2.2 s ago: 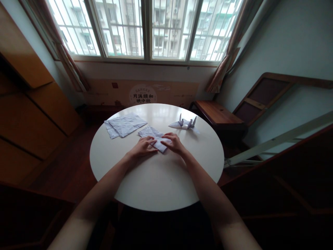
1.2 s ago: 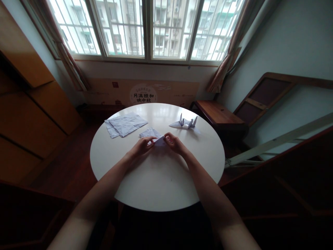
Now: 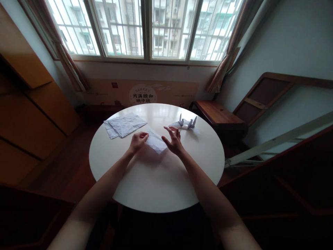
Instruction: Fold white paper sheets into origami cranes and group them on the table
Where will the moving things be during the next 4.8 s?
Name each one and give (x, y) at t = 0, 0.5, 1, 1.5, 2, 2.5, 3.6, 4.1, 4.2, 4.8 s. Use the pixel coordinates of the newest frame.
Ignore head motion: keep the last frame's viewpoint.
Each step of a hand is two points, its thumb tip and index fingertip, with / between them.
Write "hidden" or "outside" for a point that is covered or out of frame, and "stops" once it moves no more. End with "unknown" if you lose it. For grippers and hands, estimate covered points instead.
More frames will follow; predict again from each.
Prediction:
white origami paper: (155, 142) (155, 139) (156, 140) (155, 138) (155, 140) (158, 142) (157, 130) (157, 132) (156, 133) (153, 143)
left hand: (149, 135)/(149, 135) (152, 144)/(153, 140) (152, 143)/(155, 141) (153, 143)/(154, 140) (151, 143)/(150, 136) (153, 144)/(153, 140) (150, 132)/(151, 134) (149, 131)/(149, 134) (149, 131)/(147, 135) (148, 139)/(147, 133)
right hand: (162, 138)/(164, 129) (158, 152)/(156, 147) (161, 144)/(159, 138) (163, 142)/(162, 142) (161, 145)/(160, 141) (161, 143)/(161, 140) (161, 141)/(161, 140) (160, 147)/(157, 145) (159, 146)/(156, 142) (167, 133)/(166, 129)

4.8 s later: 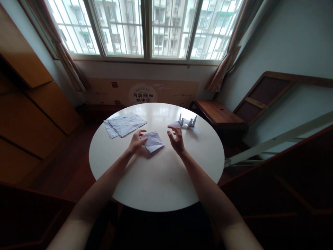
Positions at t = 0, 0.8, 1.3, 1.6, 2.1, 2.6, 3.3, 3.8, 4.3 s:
white origami paper: (153, 142) (158, 144) (155, 142) (158, 145) (160, 144) (163, 146) (161, 148) (158, 145) (158, 141)
left hand: (148, 138)/(147, 132) (150, 146)/(157, 148) (152, 144)/(154, 140) (155, 145)/(155, 145) (155, 146)/(158, 145) (157, 149)/(158, 147) (158, 148)/(161, 142) (156, 156)/(160, 147) (156, 147)/(157, 145)
right hand: (168, 133)/(166, 129) (166, 142)/(159, 138) (161, 144)/(159, 144) (162, 143)/(161, 144) (164, 142)/(162, 140) (165, 140)/(167, 137) (160, 145)/(159, 148) (160, 151)/(158, 147) (160, 144)/(160, 146)

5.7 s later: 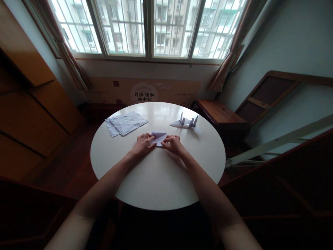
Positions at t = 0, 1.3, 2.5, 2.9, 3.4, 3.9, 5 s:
left hand: (156, 144)/(156, 139) (157, 147)/(157, 147) (154, 137)/(155, 131) (159, 147)/(164, 146) (162, 148)/(160, 147) (157, 145)/(157, 145) (157, 144)/(160, 141)
right hand: (161, 143)/(162, 145) (166, 141)/(162, 139) (165, 142)/(165, 142) (168, 139)/(168, 141) (162, 141)/(163, 144) (162, 142)/(162, 138) (163, 143)/(163, 142)

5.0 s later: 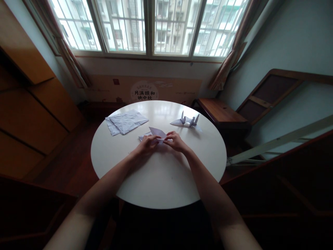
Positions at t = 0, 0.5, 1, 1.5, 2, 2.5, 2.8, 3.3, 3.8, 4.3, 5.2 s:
left hand: (158, 143)/(161, 140) (159, 144)/(162, 143) (159, 145)/(163, 143) (155, 142)/(156, 138) (157, 143)/(162, 141) (149, 138)/(154, 135) (151, 139)/(155, 136) (155, 147)/(158, 137) (154, 136)/(155, 131) (153, 141)/(155, 136) (156, 143)/(159, 141)
right hand: (163, 142)/(163, 141) (161, 144)/(162, 143) (161, 144)/(163, 144) (164, 145)/(162, 134) (164, 146)/(163, 143) (167, 142)/(165, 142) (163, 142)/(160, 136) (167, 134)/(164, 135) (172, 129)/(174, 122) (158, 150)/(156, 144) (163, 141)/(164, 143)

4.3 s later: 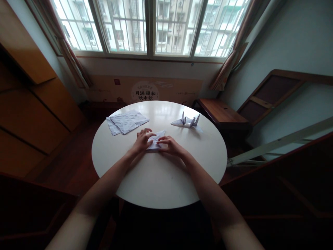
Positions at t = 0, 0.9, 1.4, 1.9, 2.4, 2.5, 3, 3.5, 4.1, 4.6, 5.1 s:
white origami paper: (155, 142) (160, 140) (160, 139) (164, 148) (164, 148) (164, 149) (163, 144) (158, 144) (159, 138) (157, 143) (159, 147)
left hand: (153, 141)/(156, 136) (156, 143)/(159, 141) (155, 143)/(158, 142) (159, 146)/(161, 141) (159, 145)/(160, 141) (159, 145)/(159, 141) (158, 143)/(156, 137) (152, 141)/(159, 134) (157, 144)/(157, 141) (152, 140)/(154, 141) (155, 142)/(158, 139)
right hand: (158, 150)/(156, 144) (164, 141)/(165, 144) (163, 142)/(163, 142) (166, 140)/(169, 137) (164, 142)/(162, 141) (162, 143)/(161, 143) (163, 139)/(162, 138) (160, 147)/(156, 142) (164, 141)/(163, 142) (163, 142)/(163, 141) (164, 143)/(164, 144)

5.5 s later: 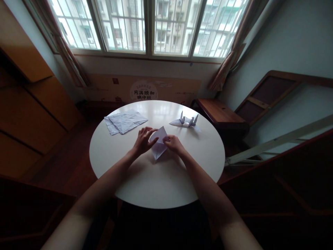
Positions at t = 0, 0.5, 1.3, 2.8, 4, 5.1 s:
left hand: (158, 139)/(158, 131) (157, 145)/(158, 148) (159, 143)/(161, 140) (153, 141)/(156, 135) (155, 143)/(157, 142) (154, 143)/(157, 143)
right hand: (164, 142)/(164, 143) (169, 135)/(169, 130) (163, 139)/(166, 140) (167, 143)/(170, 143) (160, 144)/(159, 143) (158, 149)/(157, 145)

